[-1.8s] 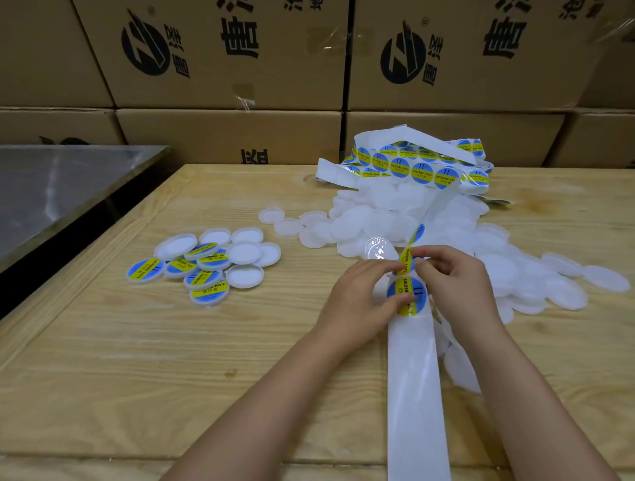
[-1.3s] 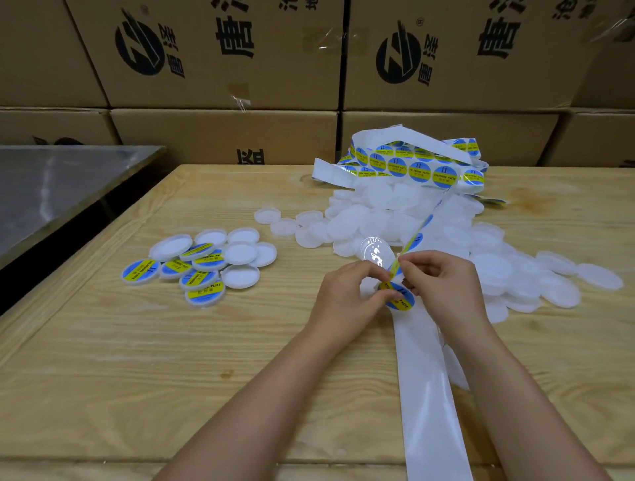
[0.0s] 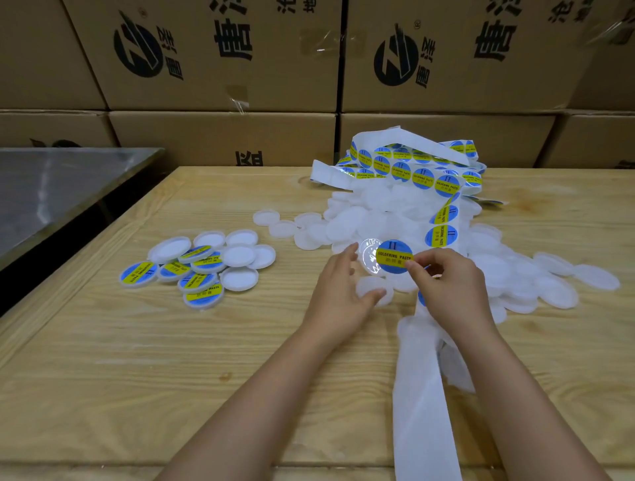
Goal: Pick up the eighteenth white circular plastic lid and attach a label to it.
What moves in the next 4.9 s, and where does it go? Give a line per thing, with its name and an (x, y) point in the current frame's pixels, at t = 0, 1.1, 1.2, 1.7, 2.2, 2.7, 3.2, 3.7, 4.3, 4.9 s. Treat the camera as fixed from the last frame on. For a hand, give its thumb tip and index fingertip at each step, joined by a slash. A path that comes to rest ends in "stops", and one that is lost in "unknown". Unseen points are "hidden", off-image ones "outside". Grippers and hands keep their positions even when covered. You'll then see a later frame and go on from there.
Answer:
white plastic lid: (374, 290) (370, 283) (370, 285) (375, 265) (379, 274) (380, 275) (378, 274) (374, 269) (387, 274) (372, 261)
round blue and yellow label: (394, 256) (377, 247) (386, 243) (401, 229) (380, 271) (380, 274) (378, 273) (374, 269) (387, 275) (372, 262)
left hand: (384, 289)/(361, 245) (362, 269)/(368, 259) (364, 269)/(371, 261) (361, 261)/(375, 265) (362, 261)/(375, 269) (366, 265)/(376, 271) (366, 264)/(374, 272) (361, 261)/(372, 270) (372, 269)/(381, 274) (352, 254)/(369, 261)
right hand: (409, 260)/(408, 266) (368, 289)/(379, 257) (378, 279)/(388, 253) (396, 254)/(406, 242) (396, 264)/(397, 283) (393, 266)/(394, 285) (391, 264)/(394, 275) (385, 261)/(404, 237) (384, 252)/(409, 272) (369, 263)/(389, 263)

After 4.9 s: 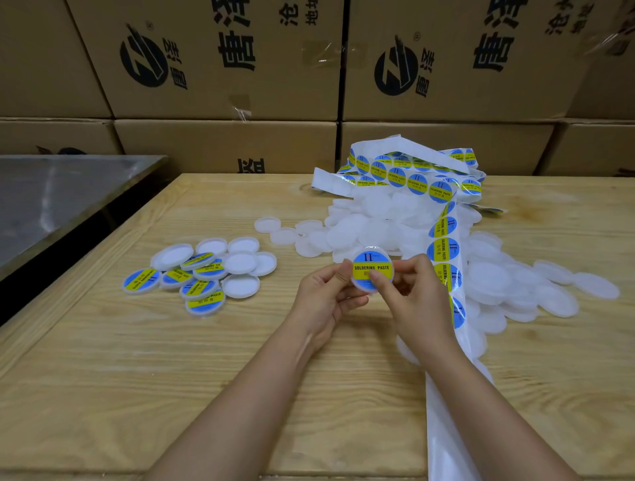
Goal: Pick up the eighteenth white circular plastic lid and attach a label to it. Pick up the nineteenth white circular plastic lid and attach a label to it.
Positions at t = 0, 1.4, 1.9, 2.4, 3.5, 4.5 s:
long backing strip of round labels: (447, 276) (442, 278) (433, 275) (424, 275) (397, 274) (417, 277)
white plastic lid: (372, 270) (320, 254) (265, 259) (217, 263) stops
round blue and yellow label: (372, 270) (322, 254) hidden hidden hidden hidden
round blue and yellow label: (455, 311) (444, 313) (431, 310) (420, 309) (378, 300) (373, 259)
round blue and yellow label: (447, 277) (443, 278) (432, 275) (424, 275) (396, 273) (415, 280)
left hand: (353, 262)/(369, 269) (315, 246)/(320, 254) (228, 262)/(230, 267) (355, 269)/(350, 249) (390, 304)/(377, 297) (355, 266)/(358, 267)
right hand: (369, 271)/(389, 271) (446, 267)/(473, 252) (438, 273)/(444, 257) (437, 271)/(435, 255) (385, 274)/(391, 261) (424, 271)/(417, 265)

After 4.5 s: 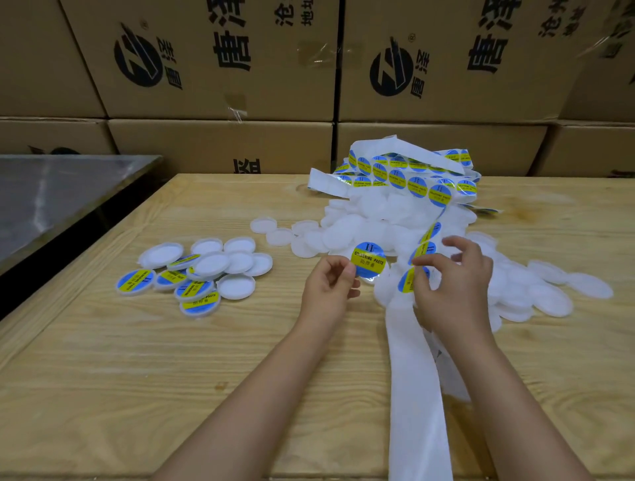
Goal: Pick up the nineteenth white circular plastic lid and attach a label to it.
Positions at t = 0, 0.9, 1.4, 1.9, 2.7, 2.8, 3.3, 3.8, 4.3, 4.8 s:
long backing strip of round labels: (412, 278) (429, 253) stops
white plastic lid: (388, 288) (394, 292) (377, 291) (380, 283) (373, 273) (373, 273) (374, 272) (376, 273) (379, 274) (381, 269)
round blue and yellow label: (368, 260) (394, 246) (392, 253) (399, 243) (373, 272) (373, 271) (374, 271) (376, 273) (378, 272) (381, 269)
round blue and yellow label: (410, 281) (413, 306) (415, 322) (415, 322) hidden hidden hidden hidden hidden hidden
left hand: (350, 267)/(353, 267) (386, 309)/(390, 289) (381, 308)/(382, 279) (363, 283)/(368, 273) (359, 275)/(365, 268) (359, 274)/(365, 269) (361, 274)/(368, 270) (363, 275)/(368, 271) stops
right hand: (419, 272)/(412, 266) (413, 263)/(413, 261) (404, 261)/(407, 264) (390, 274)/(407, 258) (387, 264)/(387, 279) (387, 265)/(388, 278) (388, 265)/(387, 280) (391, 267)/(390, 282) (390, 268)/(397, 275) (394, 261)/(410, 243)

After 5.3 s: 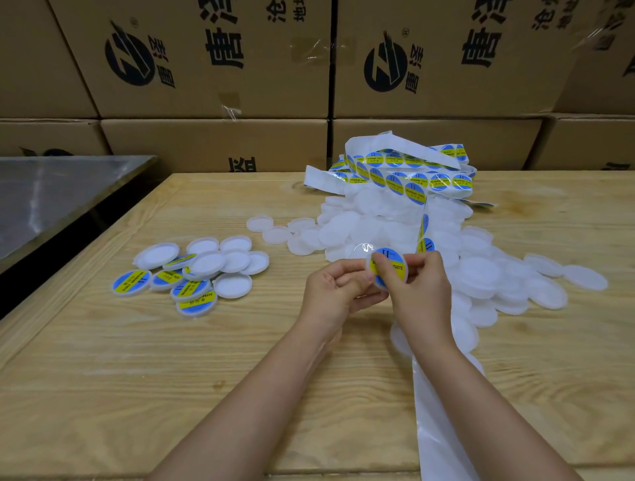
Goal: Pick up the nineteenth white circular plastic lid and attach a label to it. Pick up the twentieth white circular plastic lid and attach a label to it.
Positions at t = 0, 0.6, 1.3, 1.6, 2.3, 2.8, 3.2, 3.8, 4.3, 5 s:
long backing strip of round labels: (426, 246) (426, 246) (424, 284) (426, 286) (413, 275) (404, 273) (403, 269) (399, 271) (407, 276) (417, 252)
white plastic lid: (387, 269) (370, 268) (267, 241) (250, 246) (212, 256) stops
round blue and yellow label: (387, 269) (369, 268) hidden hidden hidden hidden hidden hidden hidden hidden
round blue and yellow label: hidden hidden (430, 324) (432, 322) (412, 312) (396, 308) (396, 303) (393, 305) (393, 302) (368, 261)
left hand: (371, 275)/(372, 269) (354, 264)/(363, 265) (270, 239)/(272, 232) (218, 259)/(218, 251) (415, 312)/(401, 265) (408, 321)/(396, 287) (410, 317)/(397, 279) (391, 302)/(391, 286) (380, 290)/(375, 291) (351, 264)/(351, 262)
right hand: (373, 253)/(400, 260) (387, 256)/(387, 263) (441, 267)/(450, 249) (441, 267)/(441, 250) (425, 259)/(415, 247) (409, 259)/(404, 250) (401, 264)/(401, 247) (402, 267)/(397, 249) (413, 273)/(412, 250) (381, 265)/(379, 266)

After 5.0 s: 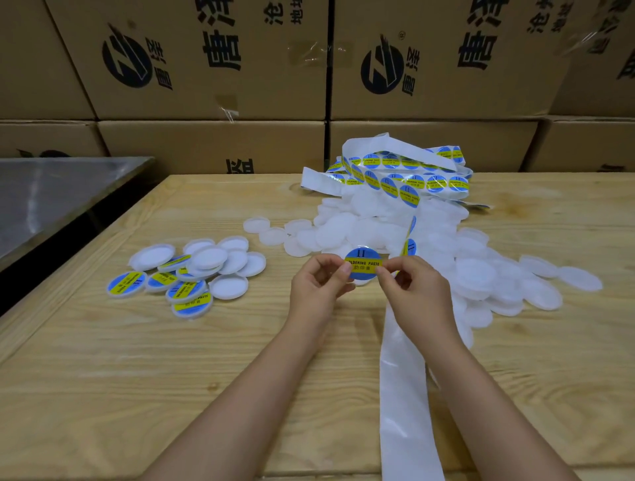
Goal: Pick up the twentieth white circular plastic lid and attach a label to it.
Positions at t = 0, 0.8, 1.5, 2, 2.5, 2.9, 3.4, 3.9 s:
white plastic lid: (361, 278) (347, 279) (355, 281) (358, 270) (359, 273) (362, 275) stops
round blue and yellow label: (363, 263) (386, 254) (389, 229) (405, 224) (379, 259) (367, 274) stops
left hand: (347, 265)/(346, 263) (347, 285)/(351, 281) (346, 267)/(343, 245) (341, 263)/(358, 264) (342, 264)/(356, 266) (346, 264)/(362, 271) stops
right hand: (376, 266)/(374, 268) (399, 259)/(397, 264) (380, 272)/(391, 243) (383, 269)/(404, 238) (390, 255)/(388, 267) (378, 266)/(378, 276) (378, 268)/(381, 278) (378, 270)/(382, 281)

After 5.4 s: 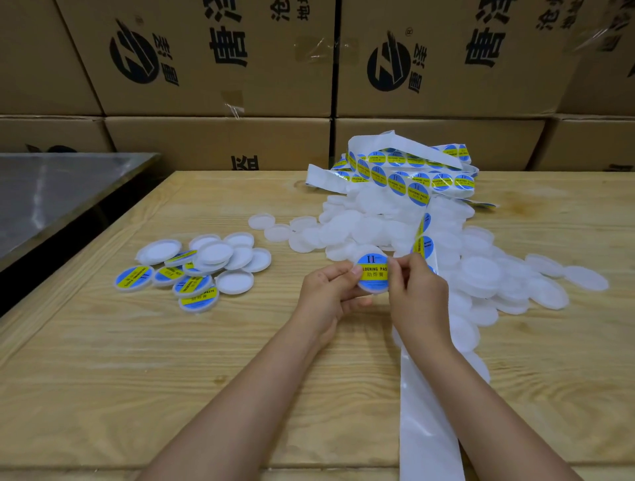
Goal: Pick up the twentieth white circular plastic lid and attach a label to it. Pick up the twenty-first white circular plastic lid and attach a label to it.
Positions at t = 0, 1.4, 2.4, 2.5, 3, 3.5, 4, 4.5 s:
long backing strip of round labels: (424, 248) (424, 248) (417, 279) (419, 279) (426, 277) (426, 279) (414, 277) (389, 283)
white plastic lid: (374, 273) (372, 270) (267, 240) (245, 234) (232, 241) (218, 248) stops
white plastic lid: hidden hidden hidden (398, 332) (398, 332) (401, 337) (341, 287) hidden
left hand: (361, 267)/(369, 269) (356, 267)/(366, 275) (272, 236)/(272, 237) (245, 241)/(243, 239) (234, 255)/(231, 248) (402, 332)/(407, 320) (356, 290)/(331, 281) (391, 294)/(386, 263)
right hand: (391, 257)/(390, 266) (387, 255)/(390, 268) (420, 267)/(432, 247) (425, 268)/(437, 247) (438, 267)/(442, 248) (446, 271)/(443, 247) (430, 273)/(429, 246) (402, 282)/(383, 254)

